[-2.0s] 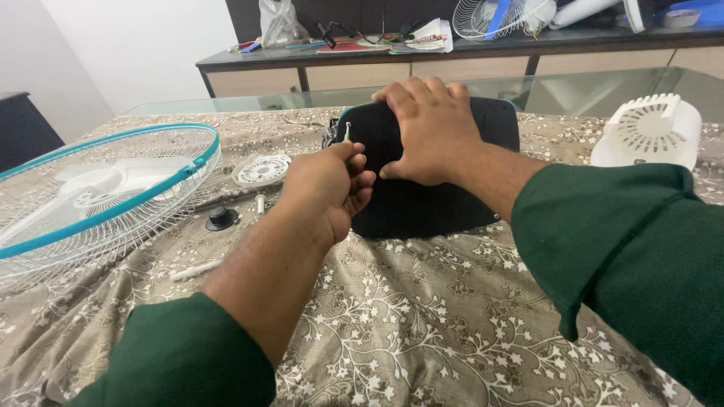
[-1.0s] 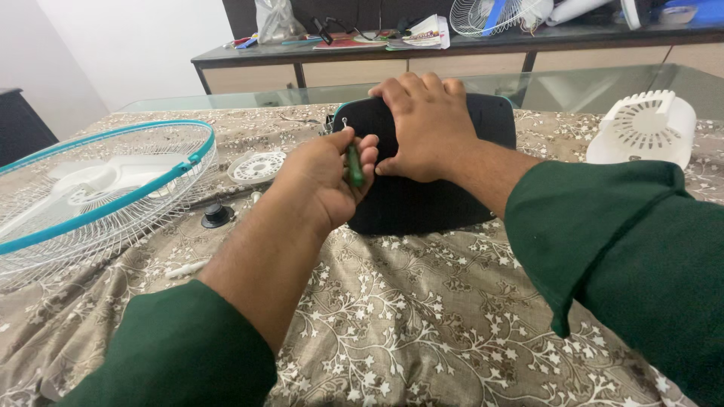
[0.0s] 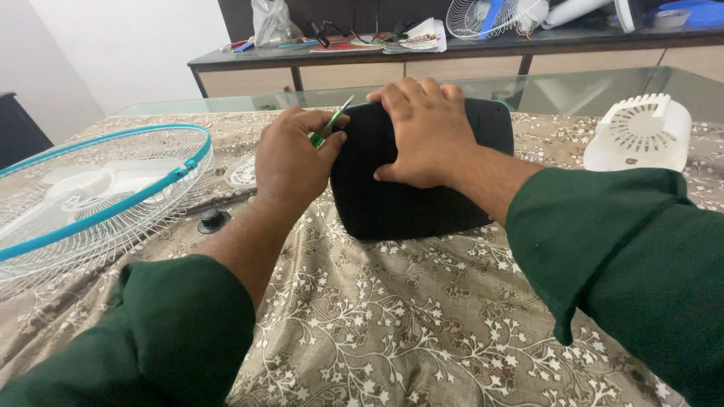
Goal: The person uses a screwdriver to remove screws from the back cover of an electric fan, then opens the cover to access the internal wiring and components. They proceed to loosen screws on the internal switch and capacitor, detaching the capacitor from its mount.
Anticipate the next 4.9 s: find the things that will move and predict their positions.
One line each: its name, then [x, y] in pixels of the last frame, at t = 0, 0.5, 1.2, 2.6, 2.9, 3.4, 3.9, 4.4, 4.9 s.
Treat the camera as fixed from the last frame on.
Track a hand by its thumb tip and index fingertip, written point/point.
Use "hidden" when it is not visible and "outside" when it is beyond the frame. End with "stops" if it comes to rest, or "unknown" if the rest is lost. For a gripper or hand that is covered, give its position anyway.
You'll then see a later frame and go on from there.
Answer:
green-handled screwdriver: [329, 125] [328, 120] [331, 121] [340, 123] [336, 142] [327, 130] stops
left hand: [341, 140]/[340, 128] [342, 131]/[335, 127] [341, 126]/[336, 135] [349, 123]/[331, 127] [338, 149]/[338, 125] [342, 132]/[343, 121] [344, 131]/[337, 124] [349, 134]/[337, 122] [343, 135]/[350, 123]

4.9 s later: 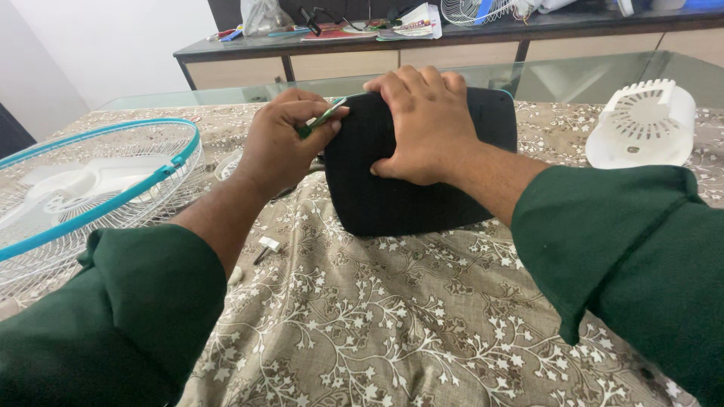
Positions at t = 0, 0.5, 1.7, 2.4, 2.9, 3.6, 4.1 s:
green-handled screwdriver: [320, 119] [322, 112] [339, 113] [338, 104] [329, 118] [179, 258] [182, 263]
left hand: [337, 127]/[344, 114] [343, 126]/[331, 119] [346, 117]/[327, 117] [340, 114]/[332, 121] [348, 117]/[352, 152] [204, 273]/[190, 281] [190, 276]/[180, 264]

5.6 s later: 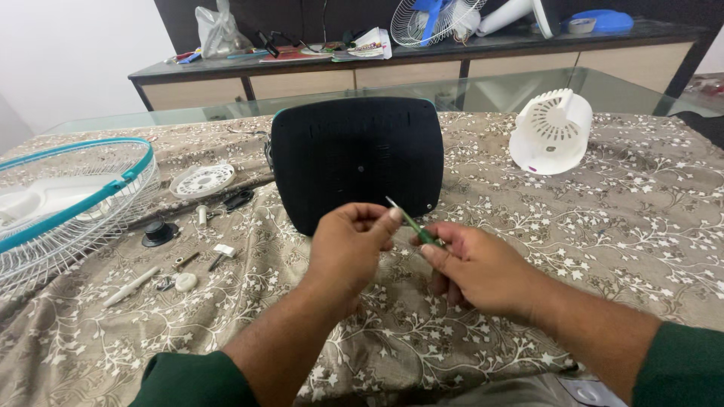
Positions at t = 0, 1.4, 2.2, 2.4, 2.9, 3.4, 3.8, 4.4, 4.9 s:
green-handled screwdriver: [420, 231] [463, 230] [446, 229] [446, 230] [446, 227] [444, 225] [445, 224] stops
fan base with black cover: [360, 167] [349, 158] [338, 161] stops
small silver screw: [429, 207] [429, 207] [413, 190] stops
left hand: [396, 215]/[392, 224] [410, 197]/[431, 195] [398, 191]/[427, 197] [399, 190]/[430, 197] [398, 191]/[425, 197] [401, 191]/[433, 197] [402, 191]/[435, 199] [405, 193]/[431, 209] [406, 194]/[433, 205]
right hand: [424, 252]/[417, 249] [457, 214]/[456, 222] [445, 216]/[442, 228] [444, 216]/[438, 226] [446, 211]/[440, 225] [443, 209]/[436, 225] [444, 207]/[435, 223] [440, 202]/[432, 219] [436, 199]/[436, 218]

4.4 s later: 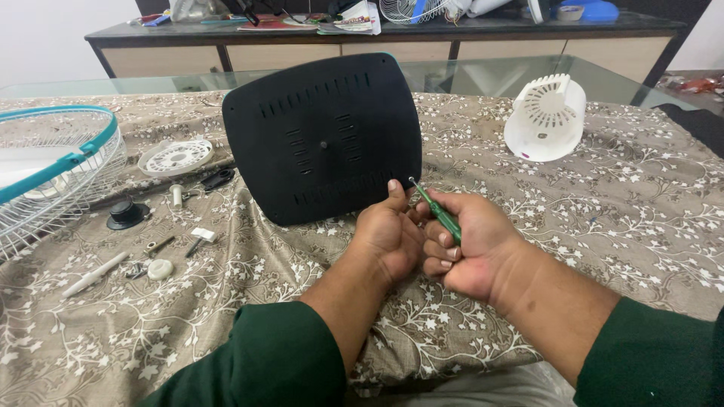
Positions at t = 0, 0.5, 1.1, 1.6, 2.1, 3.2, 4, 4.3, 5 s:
green-handled screwdriver: [437, 210] [438, 209] [422, 189] [438, 202] [449, 199] [440, 187] [435, 179] [452, 203] [431, 205]
fan base with black cover: [324, 144] [322, 145] [320, 142] [323, 141] [326, 145] [349, 133] [326, 146] stops
small silver screw: [411, 179] [409, 179] [408, 174] [407, 178] [417, 172] [427, 180] [419, 169] stops
left hand: [394, 180]/[420, 198] [394, 182]/[423, 194] [344, 173]/[417, 184] [356, 179]/[412, 195] [371, 179]/[410, 189] [391, 178]/[409, 187] [381, 176]/[412, 183] [381, 178]/[420, 183] [385, 178]/[411, 186]
right hand: [433, 191]/[424, 209] [428, 189]/[428, 208] [423, 193]/[431, 202] [431, 190]/[422, 200] [439, 183]/[435, 195] [458, 199]/[457, 199] [448, 179]/[452, 201] [438, 184]/[432, 200] [425, 177]/[411, 180]

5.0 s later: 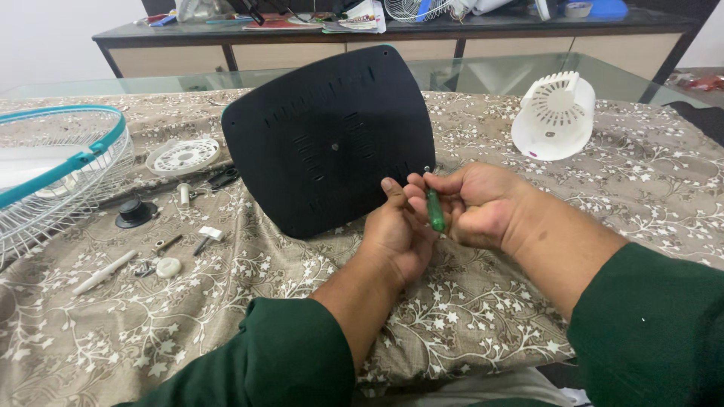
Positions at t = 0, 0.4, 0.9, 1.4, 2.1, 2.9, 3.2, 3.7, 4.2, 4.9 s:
green-handled screwdriver: [433, 203] [446, 205] [438, 224] [433, 233] [420, 243] [431, 249] [434, 249] [442, 252] [441, 250] [424, 247]
fan base with black cover: [334, 146] [329, 146] [340, 149] [351, 160] stops
small silver screw: [427, 170] [422, 169] [426, 178] [429, 199] [429, 199] [425, 208] stops
left hand: [387, 177]/[413, 185] [380, 179]/[421, 191] [391, 174]/[435, 191] [448, 248]/[427, 239] [428, 261]/[412, 233] [440, 252]/[428, 237] [437, 256]/[424, 236] [446, 239]/[448, 242] [435, 233]/[443, 248] [435, 220]/[437, 230]
right hand: [428, 176]/[414, 179] [427, 177]/[418, 187] [422, 197]/[417, 199] [425, 207]/[416, 221] [434, 162]/[424, 165] [433, 170]/[423, 170] [435, 171]/[425, 170] [428, 172]/[420, 168] stops

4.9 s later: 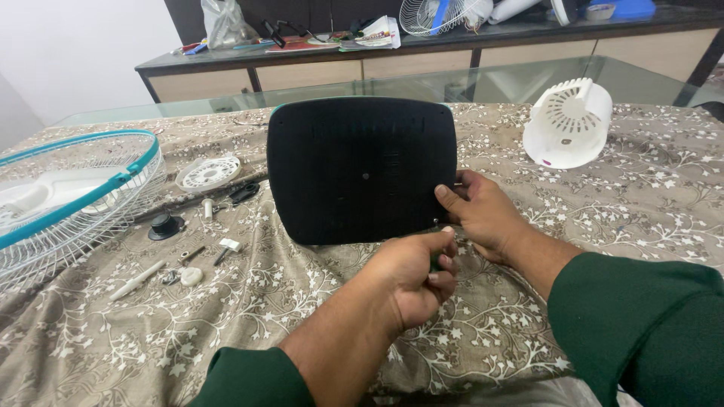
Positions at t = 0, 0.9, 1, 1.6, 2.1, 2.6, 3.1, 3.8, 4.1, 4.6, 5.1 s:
left hand: [447, 231]/[448, 241] [434, 230]/[438, 240] [450, 227]/[449, 233] [433, 243]/[448, 242] [440, 243]/[450, 239] [445, 238]/[450, 237] [453, 231]/[448, 236] [450, 231]/[449, 236] [436, 241]/[451, 239] [445, 238]/[453, 243] [438, 238]/[452, 241]

